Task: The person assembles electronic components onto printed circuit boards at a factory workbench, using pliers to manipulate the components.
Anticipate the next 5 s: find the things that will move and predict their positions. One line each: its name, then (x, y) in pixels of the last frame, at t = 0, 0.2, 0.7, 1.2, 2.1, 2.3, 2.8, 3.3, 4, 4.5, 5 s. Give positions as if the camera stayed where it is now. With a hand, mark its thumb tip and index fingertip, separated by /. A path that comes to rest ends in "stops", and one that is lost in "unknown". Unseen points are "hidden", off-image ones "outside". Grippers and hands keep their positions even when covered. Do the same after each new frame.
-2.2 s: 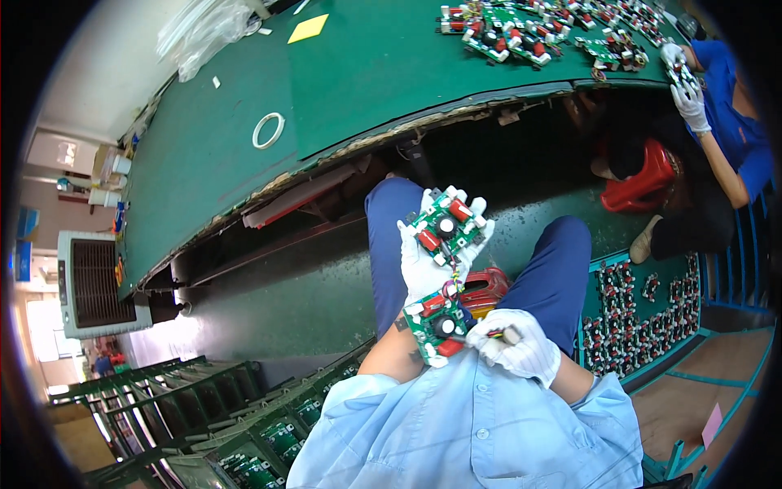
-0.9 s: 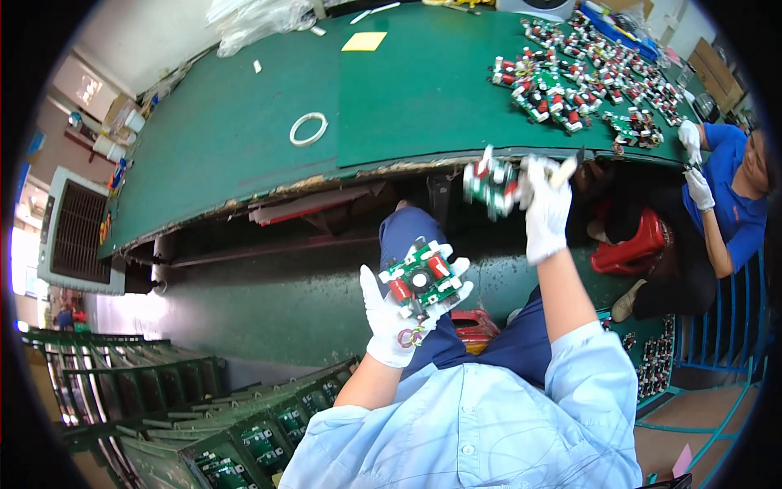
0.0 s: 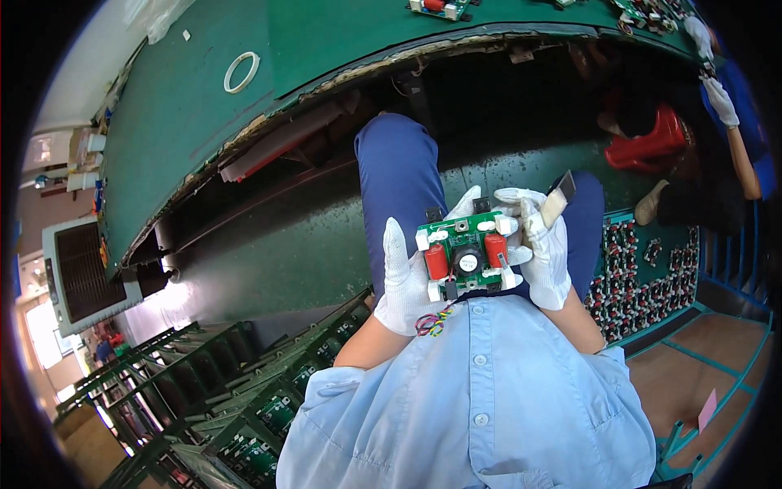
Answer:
green circuit board with red capacitors: (466, 256) (467, 263) (468, 267) (462, 247) (439, 244) (441, 241) (461, 238) (489, 217) (481, 241) (482, 272) (462, 270)
small blade with taped handle: (556, 202) (561, 213) (560, 220) (557, 210) (536, 215) (536, 214) (493, 175) (551, 174) (535, 195) (531, 211) (526, 219)
left hand: (381, 212)/(473, 194) (392, 215)/(481, 199) (394, 218)/(487, 207) (391, 207)/(470, 190) (376, 211)/(446, 185) (381, 208)/(449, 184) (396, 211)/(458, 197) (405, 242)/(367, 190) (448, 252)/(444, 232) (445, 286)/(466, 229) (459, 294)/(467, 242)
right hand: (532, 199)/(505, 193) (532, 219)/(505, 204) (528, 223)/(506, 210) (527, 214)/(506, 203) (508, 222)/(493, 218) (510, 220)/(496, 216) (491, 202)/(463, 178) (530, 189)/(509, 182) (517, 211)/(498, 207) (512, 232)/(492, 239) (525, 254)/(492, 269)

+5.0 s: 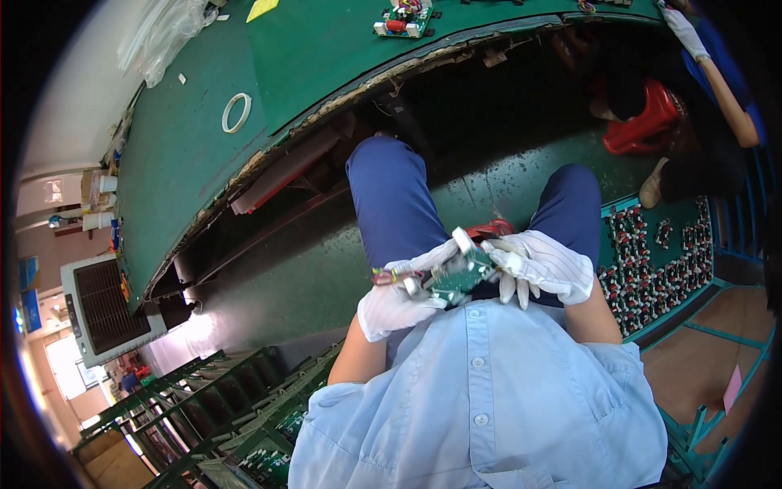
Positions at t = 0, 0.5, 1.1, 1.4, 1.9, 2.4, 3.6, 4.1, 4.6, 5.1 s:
small blade with taped handle: (509, 218) (505, 226) (505, 226) (507, 223) (505, 218) (505, 217) (505, 219) (507, 219) (553, 214) (485, 254)
left hand: (454, 299)/(459, 248) (374, 244)/(455, 232) (392, 248)/(453, 241) (401, 241)/(455, 235) (402, 238)/(446, 229) (415, 242)/(440, 229) (394, 232)/(458, 230) (372, 239)/(453, 222) (438, 267)/(449, 238) (442, 271)/(454, 250)
right hand: (515, 252)/(485, 271) (487, 250)/(470, 255) (491, 252)/(475, 255) (495, 246)/(474, 246) (497, 241)/(477, 238) (497, 237)/(477, 238) (490, 243)/(470, 243) (495, 240)/(472, 240) (534, 207)/(519, 187) (491, 262)/(486, 234)

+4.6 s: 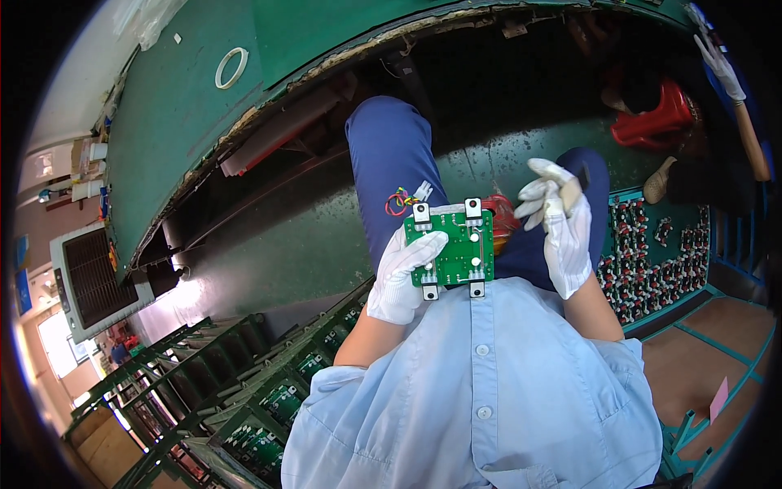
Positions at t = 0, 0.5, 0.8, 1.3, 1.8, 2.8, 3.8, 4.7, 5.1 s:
green circuit board with red capacitors: (450, 248) (451, 258) (452, 262) (449, 270) (449, 264) (470, 281) (459, 230) (449, 232) (459, 229)
small blade with taped handle: (568, 196) (494, 229) (493, 246) (488, 248) (503, 219) (482, 251) hidden hidden hidden
left hand: (443, 239)/(455, 208) (447, 244)/(460, 222) (450, 249)/(460, 228) (447, 258)/(450, 240) (446, 252)/(449, 237) (470, 263)/(475, 246) (443, 217)/(462, 200) (357, 216)/(408, 178) (381, 198)/(461, 175)
right hand: (550, 186)/(535, 163) (500, 239)/(496, 209) (502, 246)/(487, 206) (499, 254)/(485, 223) (504, 221)/(490, 200) (492, 252)/(472, 226) (513, 237)/(498, 212) (500, 260)/(488, 217) (515, 246)/(499, 230)

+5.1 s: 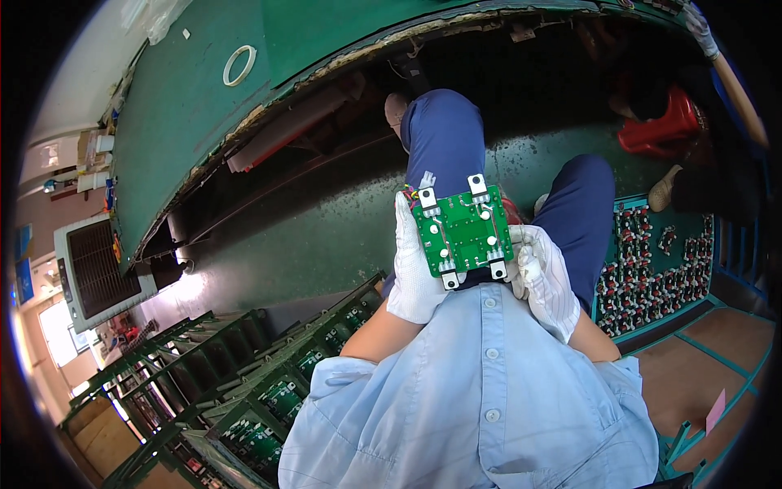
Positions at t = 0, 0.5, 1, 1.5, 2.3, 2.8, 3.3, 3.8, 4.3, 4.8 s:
green circuit board with red capacitors: (462, 231) (462, 229) (465, 228) (478, 222) (298, 30) (289, 21) stops
green circuit board with red capacitors: outside outside outside outside outside outside outside (518, 218) (518, 239) (531, 252)
small blade with taped handle: hidden hidden hidden hidden hidden hidden hidden (573, 183) (574, 208) (590, 221)
left hand: (386, 199)/(466, 178) (408, 192)/(455, 180) (411, 192)/(459, 179) (446, 205)/(444, 171) (284, 35)/(275, 23) outside outside (494, 231)/(492, 163) (503, 254)/(498, 171) (452, 253)/(491, 161)
right hand: (517, 250)/(502, 234) (521, 249)/(503, 239) (524, 249)/(503, 240) (511, 231)/(500, 225) (517, 197)/(500, 191) (514, 193)/(497, 194) (538, 202)/(520, 196) (574, 196)/(536, 170) (565, 216)/(532, 198) (572, 229)/(542, 204)

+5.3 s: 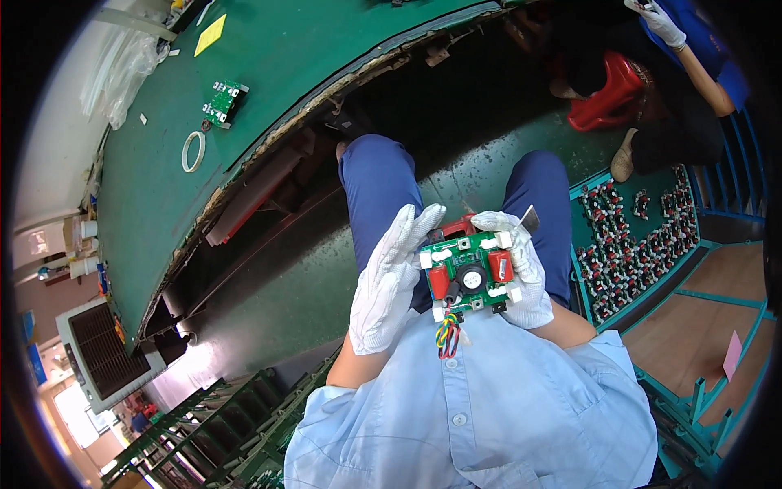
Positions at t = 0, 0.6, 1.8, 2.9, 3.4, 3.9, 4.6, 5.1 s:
green circuit board with red capacitors: (469, 274) (470, 274) (448, 275) (456, 267) (454, 271) (452, 268) (448, 257) (443, 260)
small blade with taped handle: (528, 221) (523, 220) (504, 230) (513, 223) (511, 224) (509, 222) stops
left hand: (408, 270)/(399, 206) (420, 278)/(419, 215) (407, 261)/(431, 236) (415, 254)/(451, 240) (411, 248)/(443, 232) (410, 246)/(439, 226) (413, 249)/(426, 231) (365, 233)/(435, 211)
right hand: (508, 240)/(477, 223) (513, 235)/(476, 220) (491, 247)/(458, 222) (500, 239)/(468, 215) (501, 238)/(464, 216) (489, 249)/(465, 213) (491, 239)/(463, 214) (489, 236)/(459, 216)

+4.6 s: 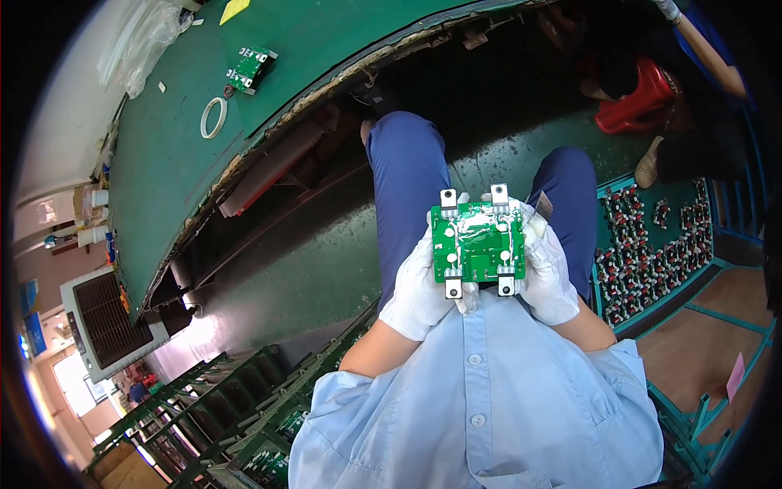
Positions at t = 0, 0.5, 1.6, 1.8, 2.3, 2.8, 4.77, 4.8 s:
green circuit board with red capacitors: (478, 242) (473, 244) (479, 262) (450, 223) (362, 121) (369, 110) (377, 115) (378, 116)
small blade with taped handle: (541, 210) (538, 210) (486, 236) (472, 200) (382, 50) (342, 86) (355, 93) (354, 95)
left hand: (442, 231)/(455, 214) (394, 210)/(467, 194) (479, 263)/(485, 231) (452, 221)/(422, 165) (354, 118)/(355, 106) (366, 120)/(366, 107) (376, 130)/(369, 114) (377, 131)/(371, 115)
right hand: (525, 228)/(496, 200) (522, 224)/(492, 201) (495, 239)/(474, 199) (466, 226)/(441, 172) (388, 61)/(383, 48) (358, 80)/(333, 74) (371, 85)/(355, 78) (370, 85)/(354, 78)

